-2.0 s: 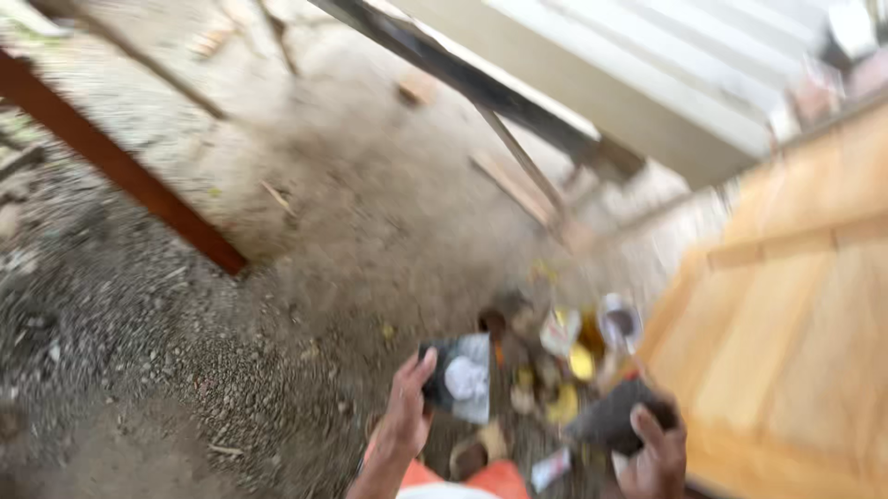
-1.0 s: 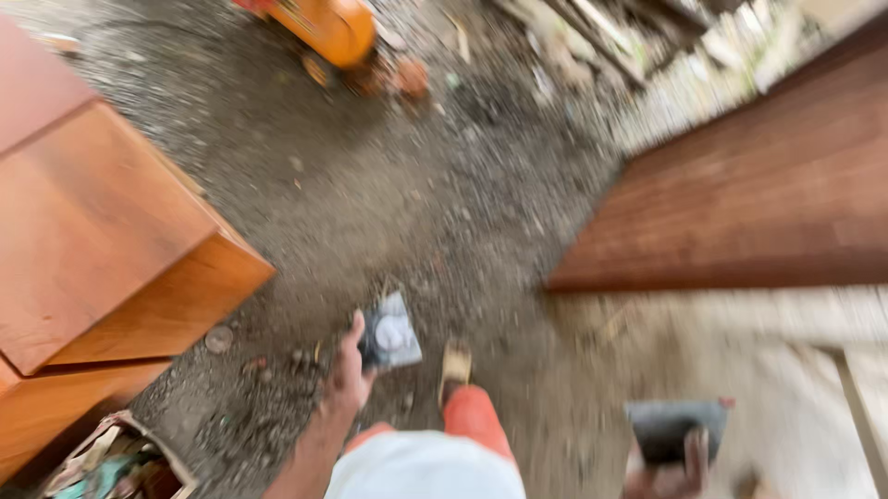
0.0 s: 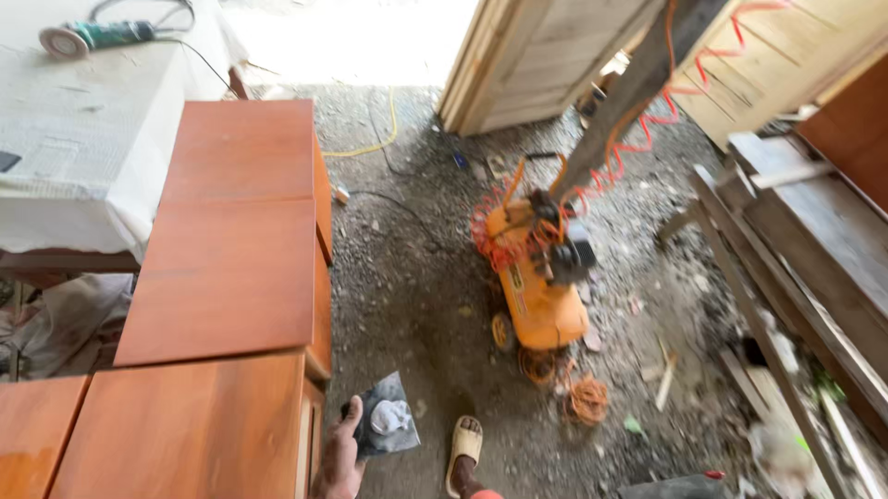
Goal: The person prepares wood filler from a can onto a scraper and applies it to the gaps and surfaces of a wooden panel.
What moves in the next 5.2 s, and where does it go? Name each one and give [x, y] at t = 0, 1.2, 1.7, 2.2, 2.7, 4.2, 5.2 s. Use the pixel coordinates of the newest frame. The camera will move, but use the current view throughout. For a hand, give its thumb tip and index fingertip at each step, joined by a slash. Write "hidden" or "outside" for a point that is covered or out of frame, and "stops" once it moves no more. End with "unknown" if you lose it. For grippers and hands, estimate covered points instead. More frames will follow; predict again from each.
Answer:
flat metal scraper: [382, 419] outside outside outside outside outside outside
flat metal scraper: [677, 489] outside outside outside outside outside outside
left hand: [353, 389]/[371, 387] outside outside outside outside outside outside
right hand: [651, 445]/[650, 430] outside outside outside outside outside outside

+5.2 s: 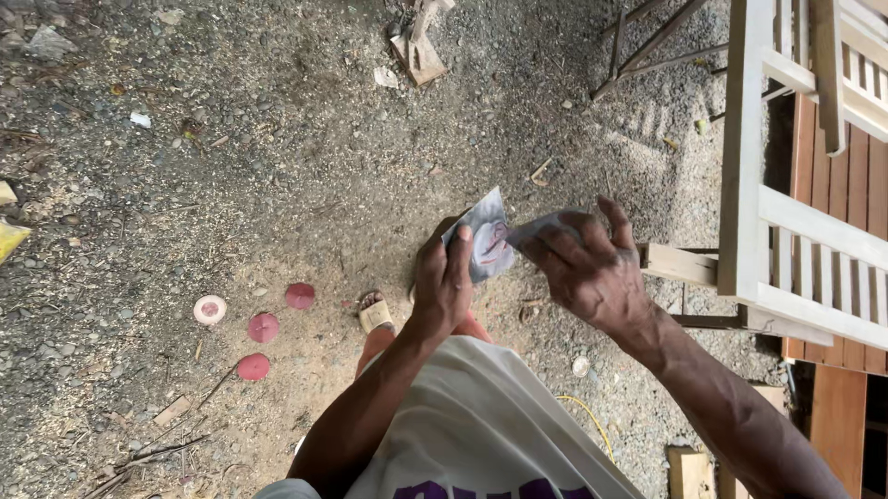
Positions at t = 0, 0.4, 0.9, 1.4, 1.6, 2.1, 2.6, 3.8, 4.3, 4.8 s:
flat metal scraper: [481, 240] [570, 107] outside outside outside outside outside outside outside outside
flat metal scraper: [548, 233] [610, 121] outside outside outside outside outside outside outside outside
left hand: [465, 226]/[478, 222] [560, 94]/[568, 106] outside outside outside outside outside outside outside outside
right hand: [536, 259]/[506, 246] [609, 142]/[588, 122] outside outside outside outside outside outside outside outside

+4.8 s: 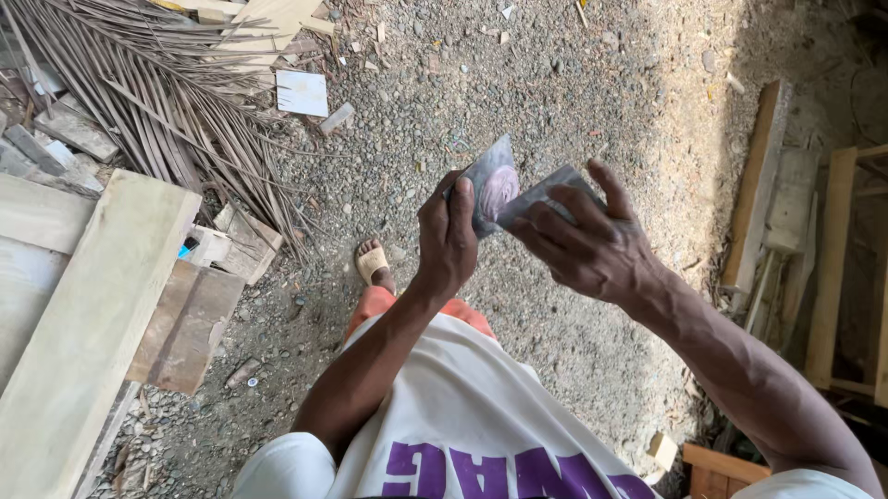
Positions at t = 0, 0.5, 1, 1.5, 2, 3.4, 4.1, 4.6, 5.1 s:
flat metal scraper: [488, 186] [486, 81] outside outside outside outside outside outside outside
flat metal scraper: [545, 200] [522, 41] outside outside outside outside outside outside outside
left hand: [463, 183]/[482, 197] [445, 66]/[481, 56] outside outside outside outside outside outside outside
right hand: [539, 226]/[515, 227] [520, 87]/[522, 50] outside outside outside outside outside outside outside

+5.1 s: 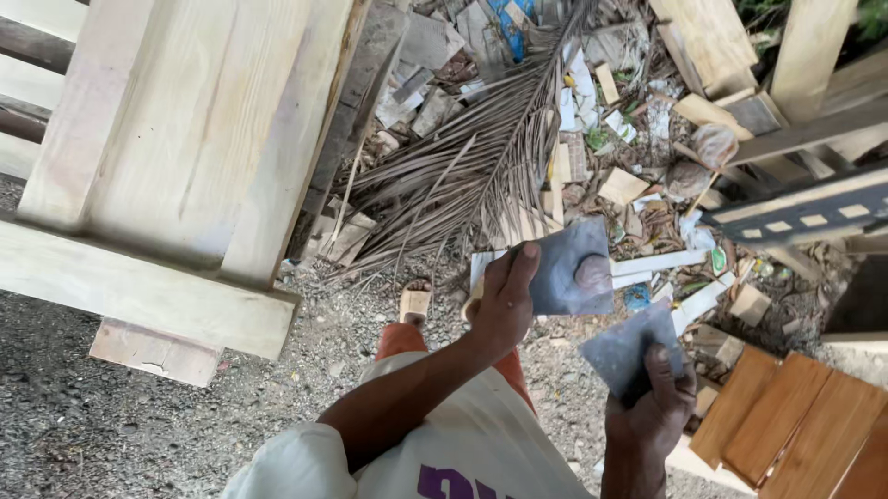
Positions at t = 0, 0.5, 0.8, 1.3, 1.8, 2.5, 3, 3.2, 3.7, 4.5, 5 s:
flat metal scraper: [569, 270] [576, 176] [631, 193] [595, 168] [585, 154] [627, 180] [497, 195] [475, 166] outside outside outside
flat metal scraper: [631, 352] [642, 212] [683, 161] [650, 164] [675, 183] [724, 173] [714, 147] [685, 122] outside outside outside
left hand: [541, 269]/[539, 245] [536, 189]/[564, 194] [608, 198]/[612, 184] [549, 158]/[576, 158] [541, 165]/[559, 185] [578, 166]/[604, 174] [455, 202]/[470, 182] [440, 190]/[459, 178] outside outside outside
right hand: [664, 357]/[664, 350] [663, 201]/[668, 189] [700, 158]/[710, 142] [670, 193]/[675, 180] [698, 170]/[697, 158] [752, 190]/[762, 180] [744, 133]/[741, 128] [706, 114]/[707, 98] outside outside outside

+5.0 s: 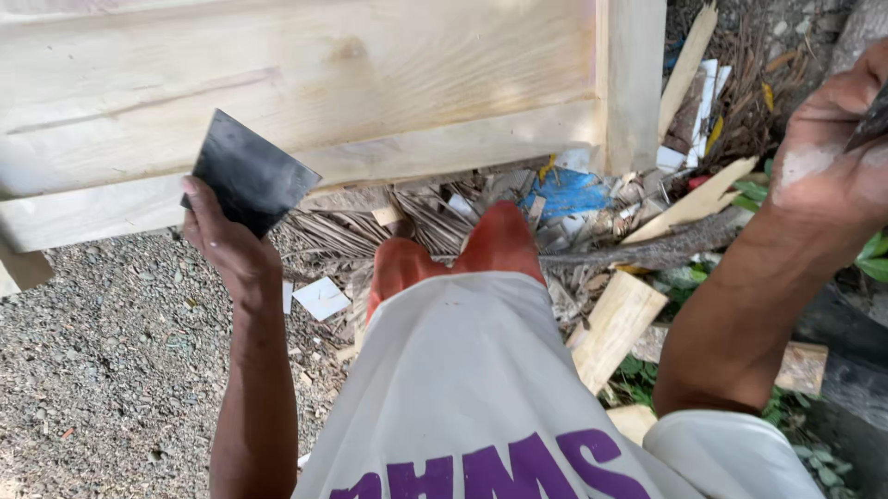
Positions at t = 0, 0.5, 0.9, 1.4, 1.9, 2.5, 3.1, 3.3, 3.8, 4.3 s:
flat metal scraper: [251, 173] [269, 127] [247, 121] [345, 199] [335, 195] [282, 186] [244, 213] [236, 198] hidden hidden
flat metal scraper: [871, 122] outside outside [344, 45] [334, 130] [341, 100] [223, 106] [231, 158] [227, 159] [233, 152]
left hand: [180, 182]/[225, 194] [220, 141]/[261, 171] [204, 139]/[252, 156] [301, 227]/[314, 196] [305, 234]/[317, 198] [299, 210]/[283, 184] [248, 210]/[250, 211] [232, 196]/[245, 197] [201, 197]/[223, 190] [207, 191]/[231, 191]
right hand: outside outside outside [346, 34]/[337, 14] [364, 135]/[344, 135] [317, 84]/[300, 80] [237, 94]/[217, 109] [259, 139]/[258, 167] [253, 147]/[251, 165] [249, 132]/[253, 160]

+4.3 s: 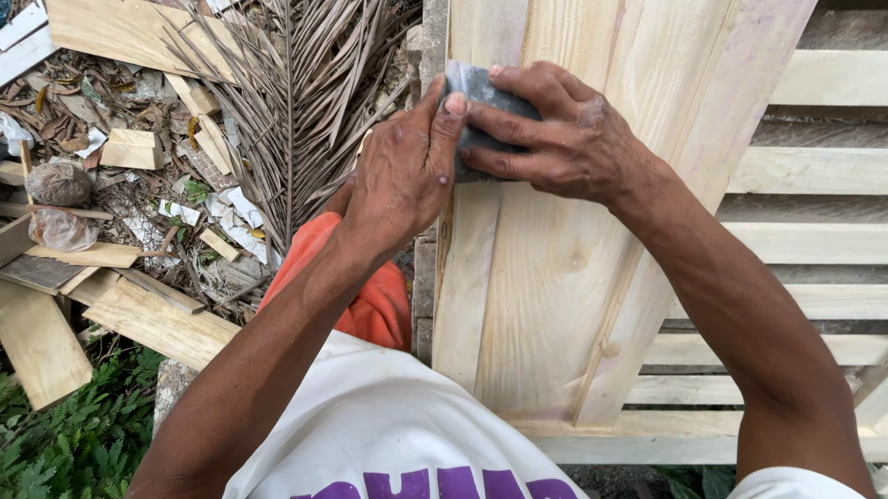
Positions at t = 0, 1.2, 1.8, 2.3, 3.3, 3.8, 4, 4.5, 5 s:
flat metal scraper: hidden hidden hidden hidden [460, 175] [458, 193] [445, 186] [443, 207] [449, 248]
flat metal scraper: [488, 121] [492, 104] [490, 96] [509, 152] [503, 203] [508, 214] [490, 202] [487, 211] [499, 93]
left hand: [455, 99]/[434, 80] [450, 109]/[435, 97] [456, 53]/[456, 70] [466, 135]/[450, 111] [466, 182]/[461, 161] [472, 202]/[463, 171] [461, 210]/[452, 185] [455, 228]/[445, 195] [452, 255]/[437, 223]
right hand: [506, 148]/[474, 152] [508, 131]/[477, 131] [507, 125]/[476, 123] [514, 179]/[495, 171] [506, 237]/[492, 223] [513, 246]/[496, 228] [504, 239]/[484, 220] [503, 245]/[480, 229] [509, 116]/[501, 95]

